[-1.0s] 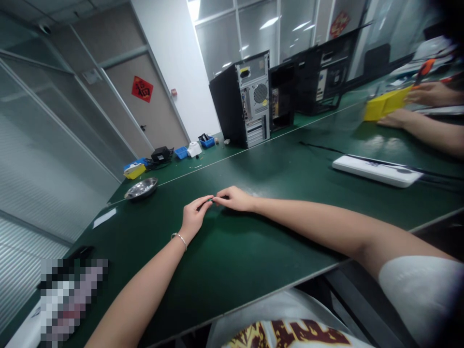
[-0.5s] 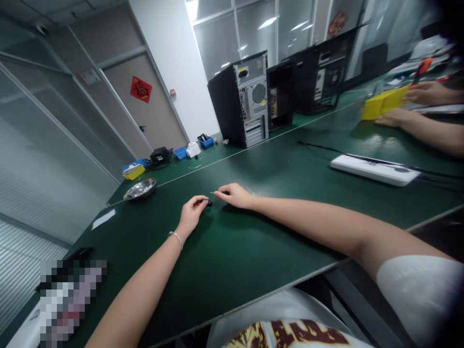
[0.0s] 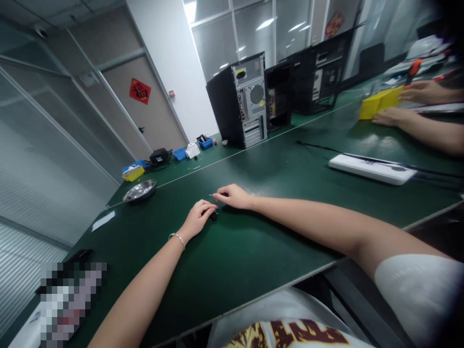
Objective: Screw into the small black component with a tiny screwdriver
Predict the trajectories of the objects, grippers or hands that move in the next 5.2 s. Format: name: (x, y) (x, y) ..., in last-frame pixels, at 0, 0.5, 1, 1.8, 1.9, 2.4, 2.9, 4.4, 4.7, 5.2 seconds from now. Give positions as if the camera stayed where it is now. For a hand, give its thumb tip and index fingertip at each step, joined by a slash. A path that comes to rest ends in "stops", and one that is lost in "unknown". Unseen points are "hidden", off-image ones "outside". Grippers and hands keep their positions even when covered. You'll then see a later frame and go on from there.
small black component: (214, 214) (210, 213) (210, 213) (208, 201) (208, 202) (210, 205) (210, 205) (206, 201) stops
tiny screwdriver: (213, 195) (219, 202) (219, 205) (218, 198) (218, 197) (218, 201) stops
left hand: (214, 208)/(219, 209) (220, 219)/(214, 212) (220, 219)/(215, 213) (210, 208)/(205, 197) (212, 209)/(206, 198) (215, 211)/(208, 202) (213, 209)/(208, 200) (207, 203)/(205, 198) (206, 202)/(204, 198) (203, 201)/(204, 198)
right hand: (213, 196)/(218, 202) (220, 213)/(216, 208) (219, 215)/(216, 209) (214, 205)/(211, 200) (213, 204)/(210, 199) (213, 207)/(210, 203) (212, 207)/(208, 204) (214, 204)/(207, 201) (214, 204)/(208, 203) (213, 204)/(207, 205)

